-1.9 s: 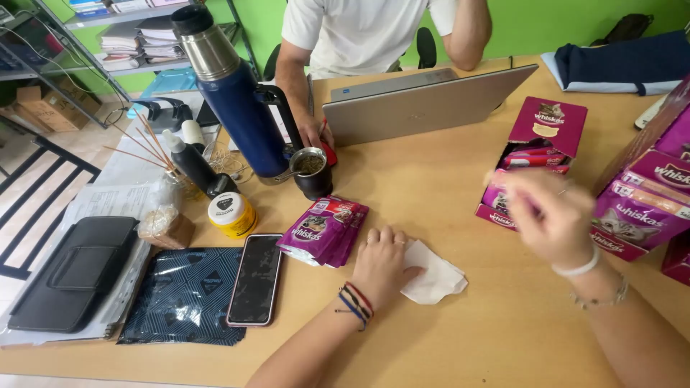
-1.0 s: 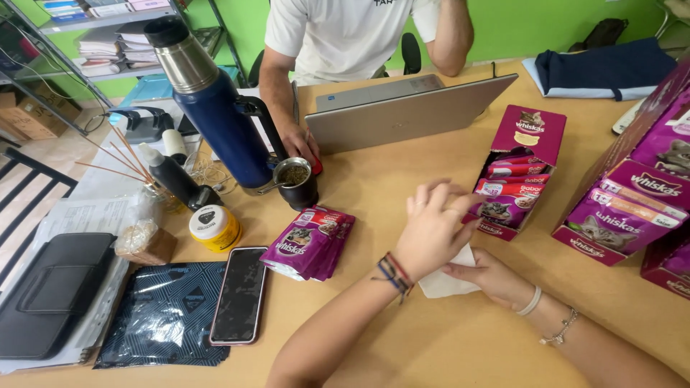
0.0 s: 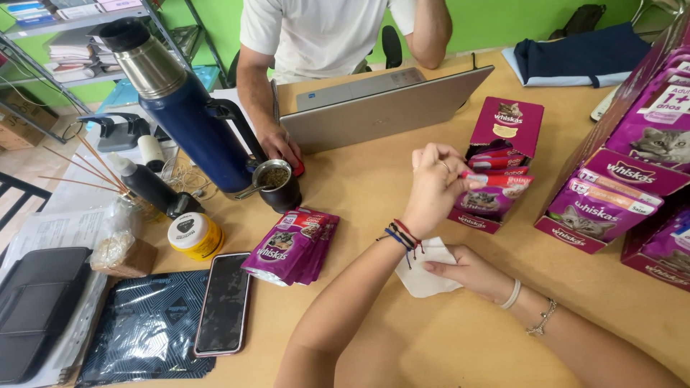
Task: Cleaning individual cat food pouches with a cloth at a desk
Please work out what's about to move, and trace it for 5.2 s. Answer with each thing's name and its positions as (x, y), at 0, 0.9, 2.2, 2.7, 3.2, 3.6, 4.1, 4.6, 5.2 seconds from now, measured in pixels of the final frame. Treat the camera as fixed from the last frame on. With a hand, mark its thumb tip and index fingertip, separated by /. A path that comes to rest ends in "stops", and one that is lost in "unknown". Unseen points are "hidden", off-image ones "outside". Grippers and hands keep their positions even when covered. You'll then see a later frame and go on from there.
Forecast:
white folded cloth: (428, 271) (445, 270) (395, 290) (395, 291) (396, 277) (397, 262) (406, 264) (398, 287) (392, 291)
purple Whiskas pouch: (487, 196) (388, 267) (369, 255) (375, 262) (388, 278) (389, 281) (373, 270) (371, 267) (381, 276)
left hand: (478, 182)/(467, 177) (366, 237)/(370, 240) (372, 249)/(398, 246) (356, 242)/(403, 247) (357, 246)/(417, 257) (363, 247)/(415, 247) (359, 242)/(411, 245) (358, 245)/(407, 251) (361, 248)/(409, 256)
right hand: (423, 265)/(416, 261) (466, 286)/(438, 247) (408, 296)/(394, 282) (409, 298)/(375, 303) (404, 294)/(377, 285) (407, 278)/(382, 263) (415, 278)/(390, 269) (403, 301)/(378, 293) (394, 312)/(371, 301)

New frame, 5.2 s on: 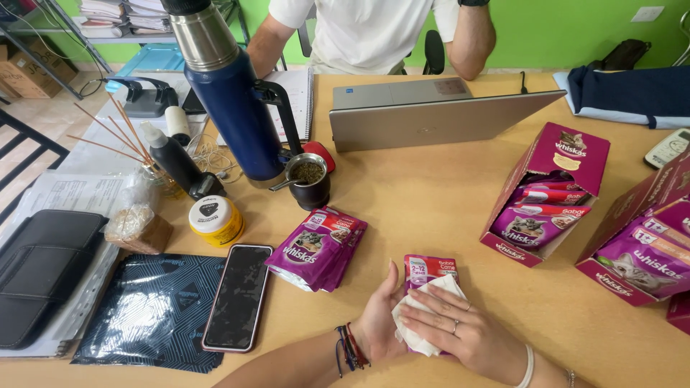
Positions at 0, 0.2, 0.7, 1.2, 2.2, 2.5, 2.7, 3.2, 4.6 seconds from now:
white folded cloth: (429, 315) (432, 306) (439, 287) (445, 290) (429, 313) (429, 313) (431, 307) (446, 285) (467, 308)
purple Whiskas pouch: (431, 302) (439, 311) (442, 317) (432, 300) (418, 287) (426, 296) (432, 310) (438, 308) (438, 321)
left hand: (395, 261)/(443, 276) (397, 263)/(457, 290) (402, 267)/(463, 286) (393, 256)/(446, 266) (389, 255)/(436, 265) (398, 263)/(440, 279) (403, 267)/(447, 283) (417, 275)/(455, 279) (427, 292)/(433, 280)
right hand: (428, 337)/(405, 321) (433, 327)/(408, 311) (449, 306)/(422, 286) (456, 304)/(425, 290) (434, 332)/(407, 317) (435, 330)/(408, 318) (436, 328)/(409, 312) (455, 300)/(429, 281) (457, 337)/(455, 307)

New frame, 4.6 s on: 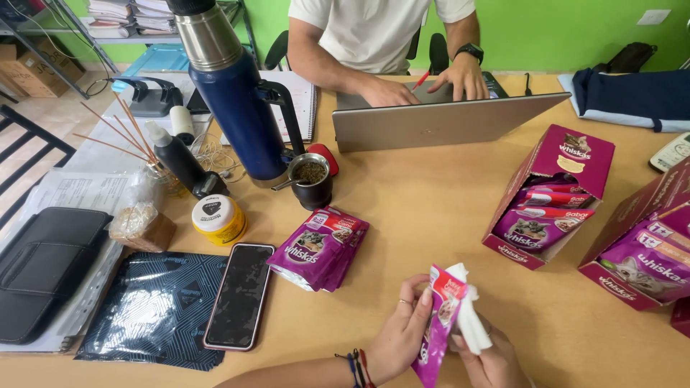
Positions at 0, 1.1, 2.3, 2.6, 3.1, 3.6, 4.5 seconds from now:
white folded cloth: (468, 310) (413, 329) (441, 290) (440, 299) (418, 326) (419, 323) (439, 291)
purple Whiskas pouch: (439, 323) (427, 296) (421, 302) (413, 291) (408, 284) (428, 297) (421, 304)
left hand: (428, 294)/(434, 282) (404, 276)/(442, 303) (406, 274)/(445, 280) (396, 266)/(438, 276) (391, 268)/(438, 280) (408, 282)/(443, 303) (407, 277)/(445, 282)
right hand: (458, 340)/(456, 310) (427, 350)/(398, 334) (458, 309)/(429, 287) (455, 317)/(424, 300) (431, 347)/(403, 329) (430, 341)/(405, 322) (458, 309)/(430, 289)

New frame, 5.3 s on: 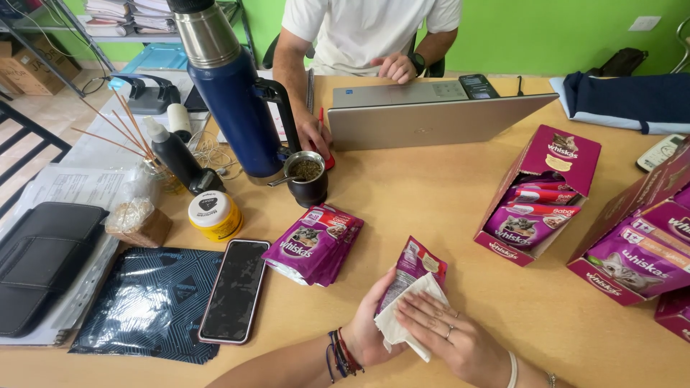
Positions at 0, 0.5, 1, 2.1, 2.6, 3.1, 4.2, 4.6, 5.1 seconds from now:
white folded cloth: (411, 315) (427, 293) (445, 297) (472, 301) (472, 301) (472, 301) (462, 290) stops
purple Whiskas pouch: (412, 286) (422, 306) (422, 269) (379, 234) stops
purple Whiskas pouch: (524, 224) (524, 224) (524, 224) (524, 224) (524, 224) (524, 224) (524, 224) (524, 224) (531, 209)
left hand: (397, 271)/(439, 287) (409, 276)/(447, 289) (420, 289)/(428, 253) outside unknown
right hand: (429, 337)/(400, 316) (446, 314)/(420, 289) (462, 313)/(436, 295) unknown

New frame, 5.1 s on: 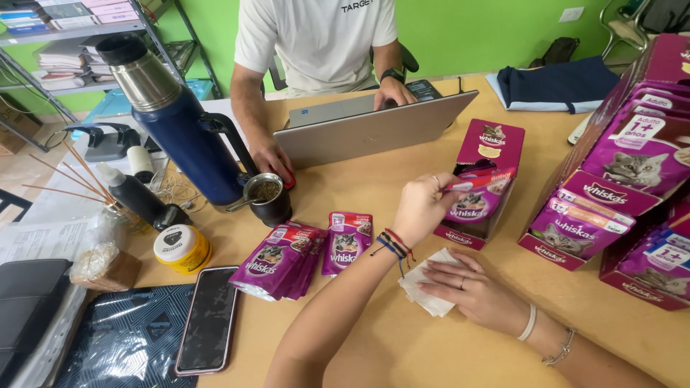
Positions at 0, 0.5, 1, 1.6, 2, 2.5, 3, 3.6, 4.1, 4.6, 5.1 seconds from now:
white folded cloth: (431, 282) (436, 300) (421, 317) (420, 278) (388, 314) (392, 308) (394, 294) (409, 284) (398, 311) (393, 317) (394, 300)
purple Whiskas pouch: (477, 197) (403, 239) (391, 272) (386, 278) (391, 281) (399, 290) (399, 305) (395, 292) (395, 286) (401, 292) (406, 309)
left hand: (463, 193)/(459, 189) (395, 233)/(393, 221) (382, 267)/(386, 262) (356, 261)/(401, 266) (357, 263)/(403, 277) (360, 265)/(412, 281) (362, 268)/(423, 284) (364, 269)/(412, 278) (367, 273)/(406, 285) (367, 273)/(413, 291) (367, 276)/(421, 299)
right hand: (452, 288)/(421, 286) (450, 299)/(429, 290) (421, 301)/(409, 300) (441, 293)/(417, 280) (393, 333)/(367, 332) (398, 324)/(373, 319) (408, 301)/(381, 291) (417, 298)/(392, 285) (405, 325)/(380, 313) (397, 331)/(373, 323) (402, 315)/(376, 303)

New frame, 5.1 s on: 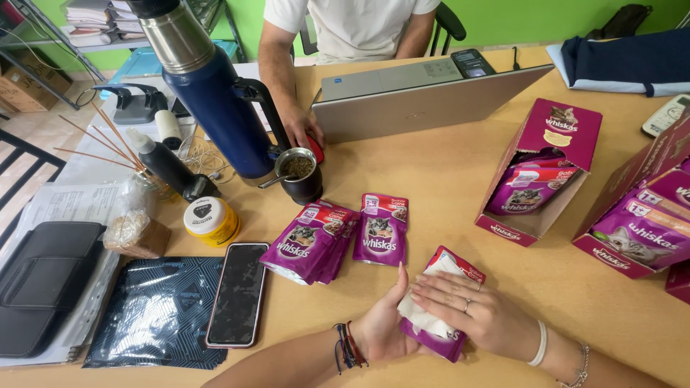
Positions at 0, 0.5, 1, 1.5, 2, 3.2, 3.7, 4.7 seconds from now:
white folded cloth: (433, 296) (447, 278) (442, 299) (426, 317) (432, 304) (483, 271) (487, 279) (423, 333)
purple Whiskas pouch: (442, 304) (439, 301) (430, 283) (436, 283) (445, 302) (441, 300) (445, 304) (425, 289)
left hand: (402, 267)/(459, 295) (399, 263)/(463, 279) (397, 259)/(444, 274) (400, 261)/(448, 284) (402, 267)/(457, 292) (431, 293)/(430, 274) (457, 337)/(436, 259) (405, 279)/(442, 295)
right hand: (442, 313)/(415, 299) (448, 326)/(429, 279) (450, 319)/(422, 301) (431, 335)/(406, 325) (436, 321)/(412, 308) (473, 294)/(463, 262) (477, 308)/(468, 281) (431, 365)/(402, 346)

